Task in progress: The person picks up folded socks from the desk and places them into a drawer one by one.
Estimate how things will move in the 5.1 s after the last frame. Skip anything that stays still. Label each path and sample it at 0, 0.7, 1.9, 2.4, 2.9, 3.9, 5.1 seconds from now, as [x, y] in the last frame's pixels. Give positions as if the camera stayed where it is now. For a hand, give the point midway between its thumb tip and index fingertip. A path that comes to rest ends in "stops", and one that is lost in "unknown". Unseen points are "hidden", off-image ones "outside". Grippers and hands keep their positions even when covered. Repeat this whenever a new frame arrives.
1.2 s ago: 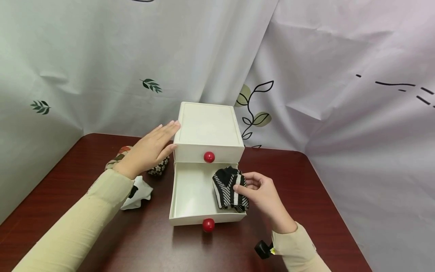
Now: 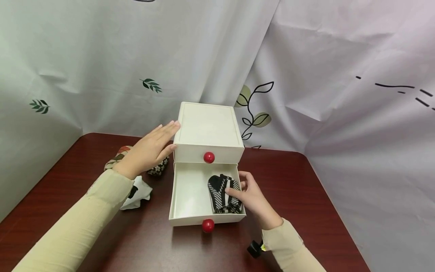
white folded socks: [138, 193] [138, 193] [138, 193] [138, 193] [139, 193] [140, 193] [150, 176]
left hand: [173, 136] [173, 136] [152, 149] [126, 168] unknown
right hand: [228, 183] [243, 180] [240, 144] [238, 139] stops

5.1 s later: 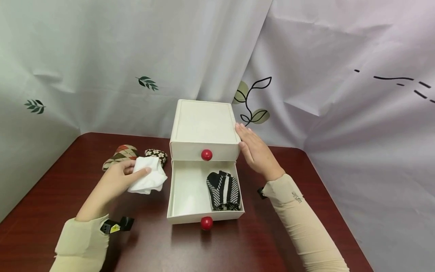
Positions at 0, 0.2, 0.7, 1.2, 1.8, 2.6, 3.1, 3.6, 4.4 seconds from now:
white folded socks: [148, 175] [151, 174] [168, 177] [188, 179] [192, 186] [188, 184] stops
white drawer with red knob: [205, 196] [205, 196] [205, 196] [205, 196] [205, 196] [205, 196] [205, 196] [206, 197] [204, 187]
left hand: [141, 169] [144, 168] [163, 171] [179, 172] [182, 175] [185, 197] [206, 245] [208, 232] [206, 216]

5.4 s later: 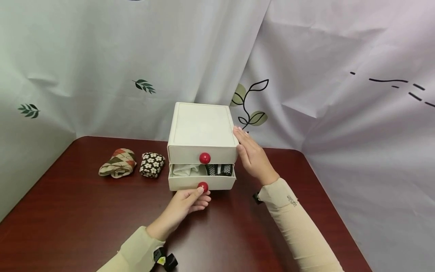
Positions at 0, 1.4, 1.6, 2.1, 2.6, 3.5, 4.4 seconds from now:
white drawer with red knob: hidden [205, 184] [205, 184] [205, 184] [201, 184] [202, 188] [200, 203]
left hand: [203, 194] [201, 178] [196, 180] [188, 187] [196, 189] [197, 196] [198, 229]

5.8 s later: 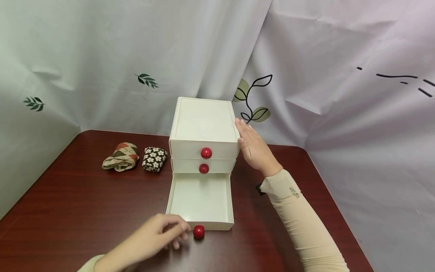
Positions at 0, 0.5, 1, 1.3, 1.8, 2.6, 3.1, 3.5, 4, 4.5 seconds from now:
brown floral socks: [154, 159] [154, 159] [154, 159] [155, 160] [157, 159] [158, 160] [155, 160] [153, 163] [158, 172] [183, 186]
left hand: [184, 232] [144, 166] [139, 151] [142, 152] [147, 157] [151, 159] [142, 154] [140, 153] [147, 164] [175, 180]

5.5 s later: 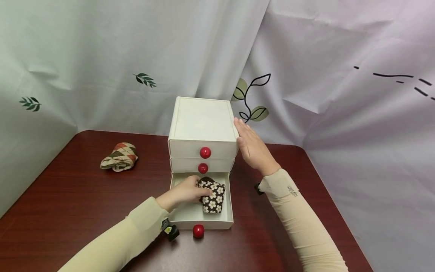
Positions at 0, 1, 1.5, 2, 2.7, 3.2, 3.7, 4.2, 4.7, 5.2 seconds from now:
beige argyle socks: [120, 157] [120, 157] [120, 157] [120, 157] [123, 156] [124, 157] [125, 159] [126, 160] [132, 160] [137, 161]
left hand: [203, 189] [206, 191] [201, 188] [154, 164] [110, 147] [111, 151] [118, 162] [119, 159] [123, 158] [129, 160]

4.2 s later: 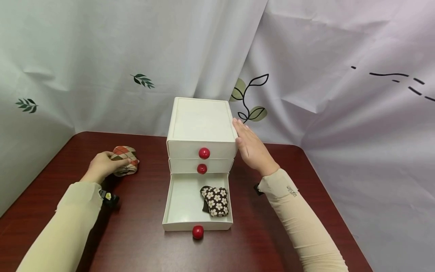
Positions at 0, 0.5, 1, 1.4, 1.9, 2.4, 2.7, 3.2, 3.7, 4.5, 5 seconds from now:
beige argyle socks: [124, 161] [130, 161] [135, 162] [144, 168] [164, 180] [181, 188] [186, 191] stops
left hand: [117, 160] [122, 159] [127, 161] [135, 165] [156, 177] [176, 180] [179, 184] [182, 185] [184, 184] [195, 234] [192, 244]

